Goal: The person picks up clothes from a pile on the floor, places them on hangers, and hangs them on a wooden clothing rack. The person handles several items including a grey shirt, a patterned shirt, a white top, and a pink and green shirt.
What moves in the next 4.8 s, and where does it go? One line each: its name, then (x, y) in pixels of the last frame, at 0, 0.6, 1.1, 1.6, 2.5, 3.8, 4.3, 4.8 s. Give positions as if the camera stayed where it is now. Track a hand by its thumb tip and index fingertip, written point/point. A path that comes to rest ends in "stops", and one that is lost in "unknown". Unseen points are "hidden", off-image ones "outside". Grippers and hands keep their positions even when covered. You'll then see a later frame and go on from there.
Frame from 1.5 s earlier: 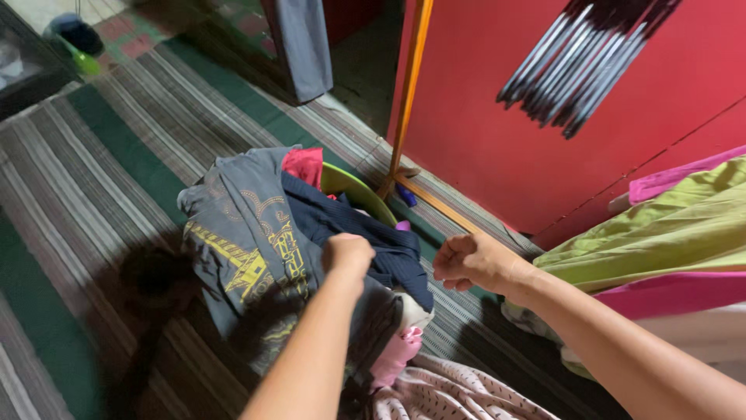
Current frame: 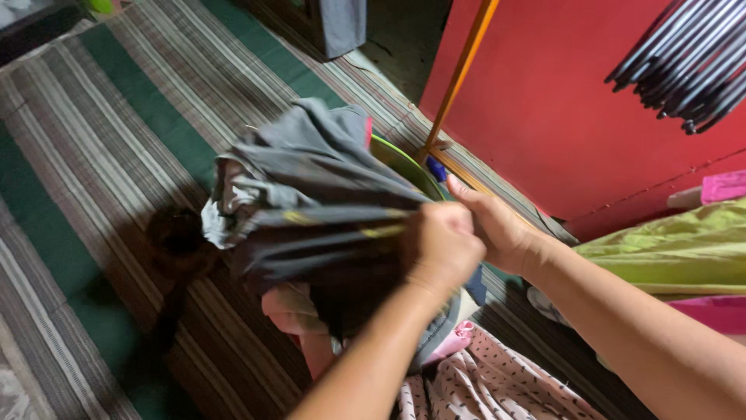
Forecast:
grey shirt with yellow print: (332, 216) (494, 259) (713, 291) outside outside (659, 243) (643, 260) (610, 244)
left hand: (459, 240)/(459, 244) (411, 179)/(385, 192) (654, 168)/(648, 159) outside outside (705, 157)/(682, 154) (701, 169)/(682, 163) (682, 135)/(673, 141)
right hand: (454, 185)/(432, 217) (591, 219)/(547, 200) outside outside outside outside outside outside

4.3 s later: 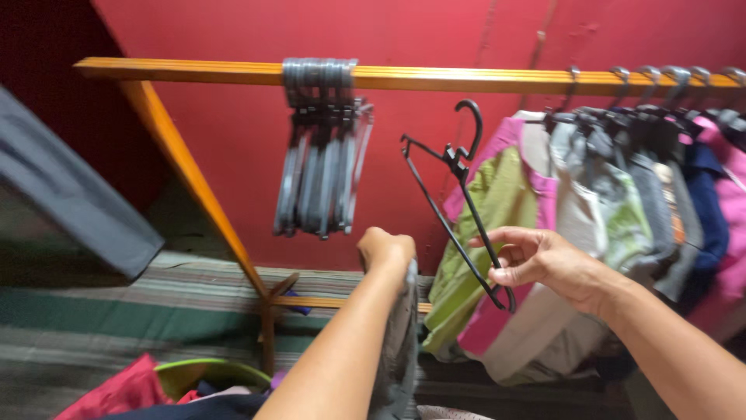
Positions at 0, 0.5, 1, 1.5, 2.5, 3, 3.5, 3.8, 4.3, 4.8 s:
grey shirt with yellow print: (399, 350) (394, 330) (392, 319) (411, 332) (398, 302) (431, 305) (415, 308) (400, 324) (382, 304) (383, 299)
black plastic hanger: (458, 198) (520, 253) (522, 266) (476, 278) (484, 202) (462, 209) (438, 222) (415, 225) (364, 214) (395, 208)
left hand: (399, 246)/(392, 245) (391, 216)/(391, 221) (402, 214)/(405, 214) (426, 218)/(436, 218) (362, 294)/(371, 277) (356, 283)/(359, 280) (385, 266)/(381, 266) (372, 267)/(370, 261) (300, 265)/(304, 255) (350, 247)/(348, 237)
right hand: (494, 278)/(474, 252) (633, 356)/(575, 325) (649, 361)/(579, 334) (553, 368)/(483, 306) (453, 232)/(462, 221) (443, 214)/(446, 211) (412, 238)/(412, 239) (421, 253)/(416, 242) (498, 218)/(507, 204) (432, 211)/(424, 207)

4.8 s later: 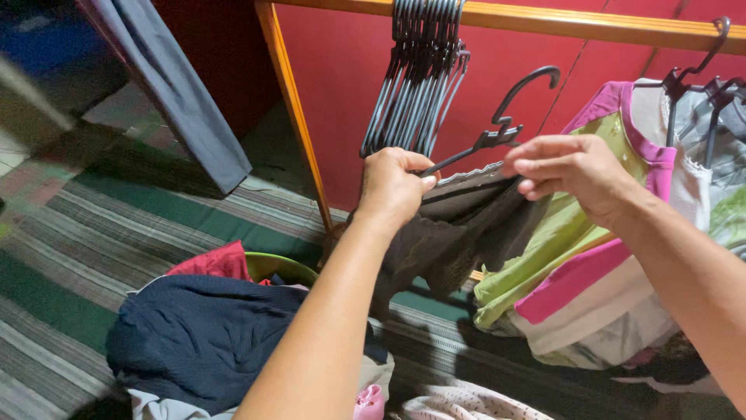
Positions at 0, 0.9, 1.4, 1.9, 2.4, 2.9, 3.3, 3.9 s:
grey shirt with yellow print: (455, 233) (456, 232) (471, 247) (463, 227) (499, 197) (533, 207) (547, 224) (573, 222)
black plastic hanger: (487, 152) (533, 137) (508, 147) (482, 138) (523, 145) (576, 114) (618, 95) (641, 92)
pink and green shirt: (577, 222) (577, 222) (577, 222) (577, 222) (577, 222) (577, 222) (577, 222) (669, 199)
left hand: (435, 179)/(435, 170) (436, 225)/(422, 213) (445, 227)/(439, 207) (446, 176)/(444, 174) (487, 180)/(493, 190) (555, 152)/(564, 164) (594, 133)/(602, 144) (620, 119)/(628, 129)
right hand: (525, 162)/(516, 158) (506, 142)/(503, 145) (476, 167)/(475, 168) (526, 183)/(529, 181) (524, 204)/(529, 209) (685, 115)/(724, 74) (702, 71)/(720, 27) outside

